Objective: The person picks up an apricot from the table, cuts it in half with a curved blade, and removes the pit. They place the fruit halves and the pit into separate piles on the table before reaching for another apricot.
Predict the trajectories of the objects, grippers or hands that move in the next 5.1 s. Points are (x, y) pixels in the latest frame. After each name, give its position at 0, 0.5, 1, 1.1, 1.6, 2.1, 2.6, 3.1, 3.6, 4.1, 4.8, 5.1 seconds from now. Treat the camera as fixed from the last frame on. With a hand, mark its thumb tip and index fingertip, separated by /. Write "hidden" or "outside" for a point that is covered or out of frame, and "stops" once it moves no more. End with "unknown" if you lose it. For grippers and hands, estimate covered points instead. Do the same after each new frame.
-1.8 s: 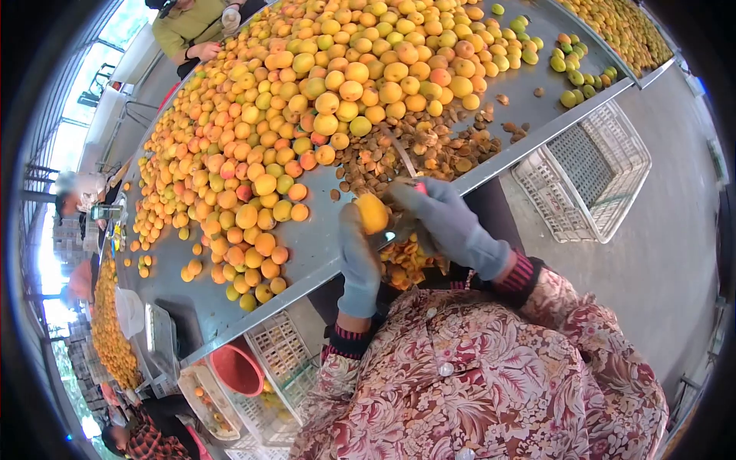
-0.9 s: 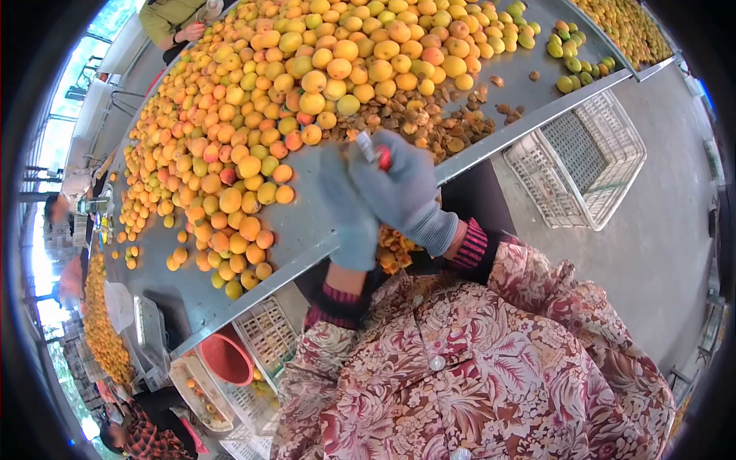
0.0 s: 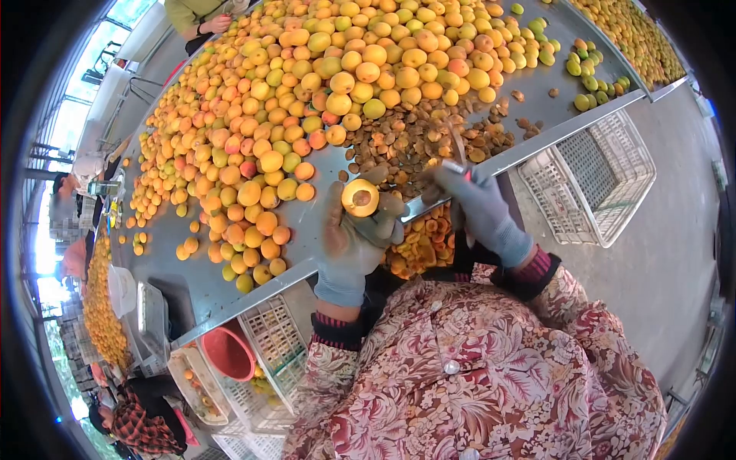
curved knife with red handle: (462, 170) (411, 170) (475, 127) (497, 111) (481, 113) (445, 139) (435, 133) (434, 118) (451, 127) (477, 112) (483, 118) (439, 158)
yellow-orange apricot: (360, 198) (389, 195) (372, 203) (378, 201) (404, 211) (407, 218) (411, 219) (410, 213) (393, 188) (415, 251) hidden hidden
large yellow apricot: (248, 193) (248, 193) (248, 193) (248, 193) (248, 193) (248, 193) (248, 193) (248, 193) (248, 193) (248, 193) (258, 187) (298, 195)
left hand: (332, 184)/(378, 171) (384, 190)/(396, 181) (343, 185)/(396, 172) (349, 184)/(394, 173) (409, 212)/(398, 187) (394, 192)/(406, 200) (396, 189)/(412, 192) (396, 183)/(409, 194) (380, 166)/(407, 170) (416, 257)/(415, 236) (272, 205)/(248, 166) (306, 229)/(287, 164)
right hand: (438, 176)/(426, 186) (389, 202)/(390, 188) (451, 136)/(442, 129) (470, 115)/(443, 99) (445, 114)/(409, 101) (405, 150)/(390, 134) (407, 147)/(388, 139) (407, 137)/(389, 128) (450, 105)/(440, 102) (450, 112)/(447, 105) (473, 118)/(455, 111) (419, 180)/(409, 183)

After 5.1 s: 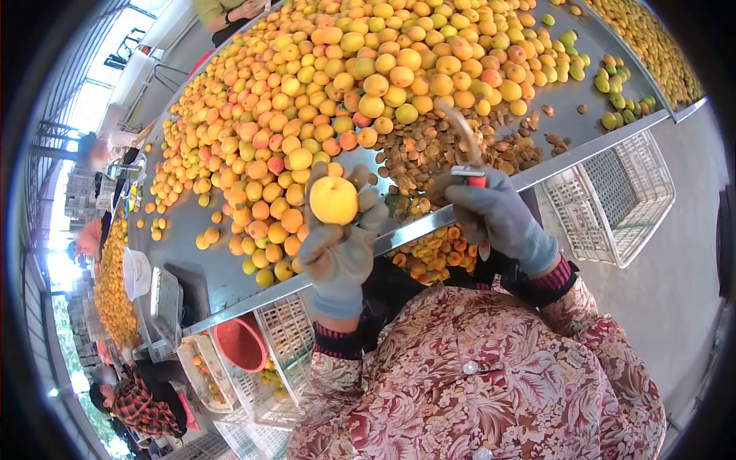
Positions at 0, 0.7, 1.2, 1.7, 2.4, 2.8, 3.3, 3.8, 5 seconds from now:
curved knife with red handle: (475, 174) (448, 252) (450, 255) (439, 223) (448, 207) (455, 205) (456, 206) (459, 199) (455, 207)
large yellow apricot: (333, 200) (370, 221) (377, 225) (391, 198) (396, 181) (412, 178) (410, 175) (414, 169) (424, 168)
left hand: (339, 234)/(323, 167) (344, 240)/(352, 177) (365, 253)/(378, 195) (367, 211)/(383, 182) (386, 184)/(400, 166) (400, 178)/(426, 168) (395, 169)/(424, 167) (389, 178)/(420, 162) (413, 167)/(437, 160)
right hand: (454, 194)/(443, 196) (449, 275)/(433, 244) (449, 277)/(459, 260) (439, 241)/(441, 242) (441, 227)/(448, 234) (445, 225)/(451, 231) (446, 221)/(451, 232) (455, 222)/(458, 225) (443, 218)/(457, 215)

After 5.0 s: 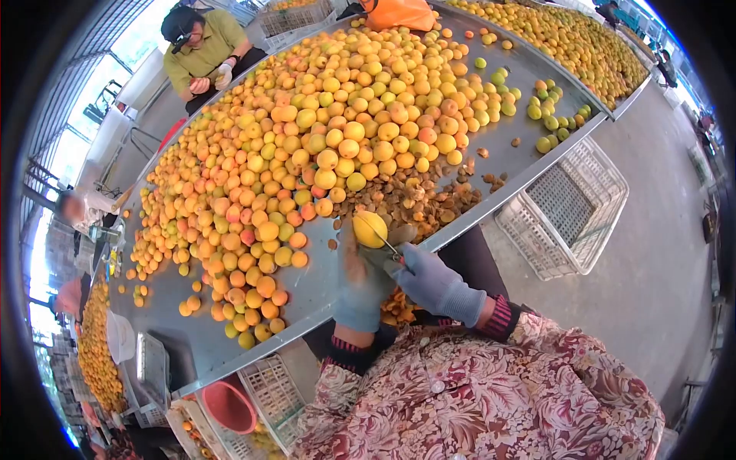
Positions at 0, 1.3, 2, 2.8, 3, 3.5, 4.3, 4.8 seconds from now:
curved knife with red handle: (399, 256) (418, 214) (416, 198) (408, 179) (379, 203) (430, 178) (408, 206) (409, 213)
large yellow apricot: (369, 229) (397, 245) hidden hidden hidden (368, 253) (390, 245) (374, 252)
left hand: (360, 229)/(379, 221) (391, 232)/(388, 241) (396, 210)/(395, 209) (389, 197)/(384, 190) (384, 202)/(383, 196) (348, 230)/(391, 237) (412, 258)/(381, 214) (392, 264)/(355, 224)
right hand: (390, 267)/(402, 263) (402, 218)/(398, 234) (395, 197)/(391, 211) (387, 178)/(389, 194) (374, 194)/(388, 198) (409, 217)/(411, 176) (394, 203)/(378, 215) (388, 212)/(386, 220)

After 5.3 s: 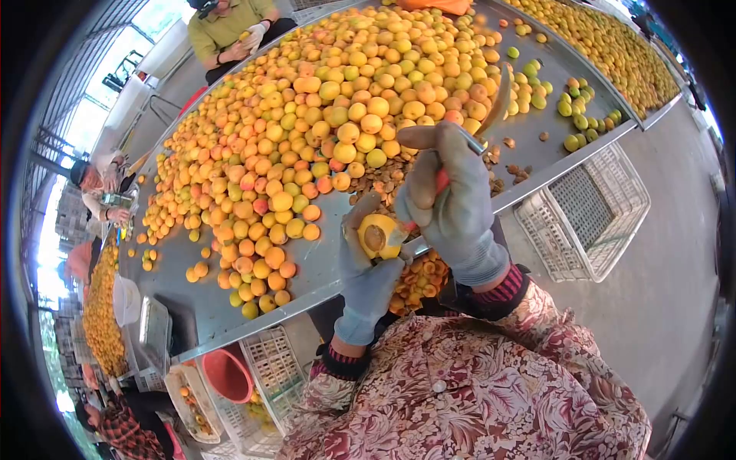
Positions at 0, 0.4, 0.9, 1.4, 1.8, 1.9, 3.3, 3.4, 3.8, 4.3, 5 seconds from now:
curved knife with red handle: (469, 143) (440, 167) (430, 153) (431, 140) (461, 151) (461, 145) (465, 147) (460, 156) (450, 173) (453, 192) (444, 200)
large yellow apricot: (381, 236) (392, 236) (387, 217) (389, 219) (387, 217) (390, 217) (399, 222) (401, 220) (380, 205) hidden hidden
left hand: (399, 262)/(374, 209) (407, 252)/(383, 207) (415, 224)/(379, 200) (412, 222)/(385, 204) (412, 222)/(390, 207) (411, 221)/(390, 207) (419, 234)/(401, 202) (420, 233)/(404, 201) (397, 236)/(400, 225) (379, 294)/(376, 272) (288, 256)/(272, 243)
right hand: (457, 130)/(404, 140) (412, 147)/(388, 156) (406, 138)/(394, 143) (395, 139)/(385, 142) (449, 139)/(430, 144) (443, 136)/(423, 144) (455, 135)/(423, 147) (452, 139)/(429, 149) (452, 147)/(438, 153) (446, 181)/(429, 191) (437, 195)/(419, 199)

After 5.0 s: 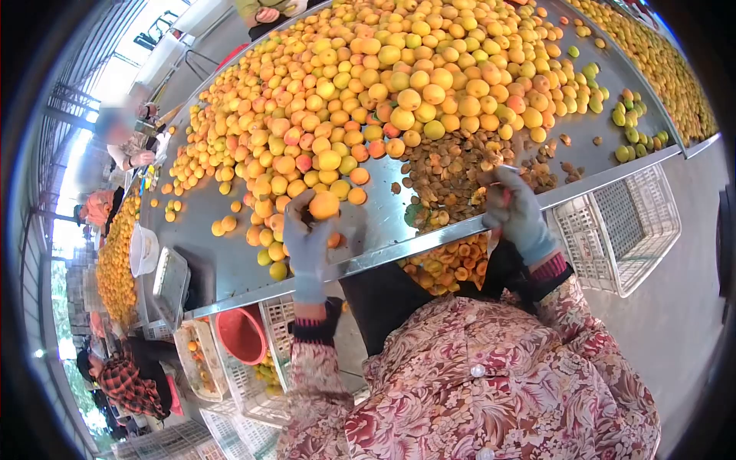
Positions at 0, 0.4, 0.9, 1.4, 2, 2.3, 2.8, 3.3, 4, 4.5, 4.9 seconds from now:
curved knife with red handle: (509, 184) (473, 187) (484, 202) (481, 254) (475, 257) (468, 258) (462, 247) (460, 239) (469, 218) (477, 217) (482, 215)
reddish-orange apricot: (324, 206) (426, 207) (415, 218) (414, 221) (420, 225) (421, 224) (423, 218) (431, 209) (431, 188) (446, 191) (458, 183)
left hand: (335, 218)/(318, 202) (432, 230)/(407, 180) (430, 237)/(417, 189) (420, 238)/(411, 195) (425, 240)/(418, 199) (417, 236)/(423, 202) (409, 222)/(430, 200) (412, 214)/(441, 192) (425, 199)/(437, 185) (442, 194)/(452, 187) (444, 196)/(465, 191)
right hand: (504, 178)/(484, 178) (453, 204)/(436, 199) (464, 225)/(451, 211) (474, 274)/(477, 257) (482, 276)/(492, 268) (471, 276)/(484, 270) (466, 268)/(481, 264) (453, 252)/(472, 257) (460, 240)/(465, 250) (469, 231)/(475, 246) (471, 242)/(477, 236)

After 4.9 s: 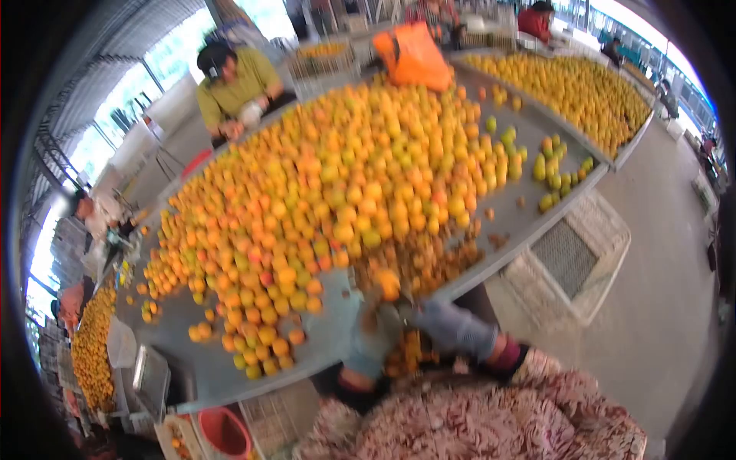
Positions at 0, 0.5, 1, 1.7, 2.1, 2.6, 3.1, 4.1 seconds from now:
curved knife with red handle: (412, 304) (412, 303) (411, 307) (429, 280) (420, 284) (418, 282) (407, 269) (396, 276)
reddish-orange apricot: (386, 283) (390, 285) (387, 284) (380, 292) (392, 302) (404, 304) (392, 296) (371, 283)
left hand: (376, 296)/(393, 288) (371, 290)/(396, 277) (372, 287)/(401, 283) (361, 286)/(390, 290) (371, 298)/(376, 286) (416, 313)/(395, 280) (391, 278)/(388, 270) (361, 274)/(375, 267)
right hand: (405, 327)/(411, 321) (399, 309)/(410, 328) (399, 315)/(409, 329) (414, 286)/(414, 297) (407, 288)/(400, 299) (405, 278)/(396, 293) (387, 262)/(387, 276) (384, 268)/(383, 274)

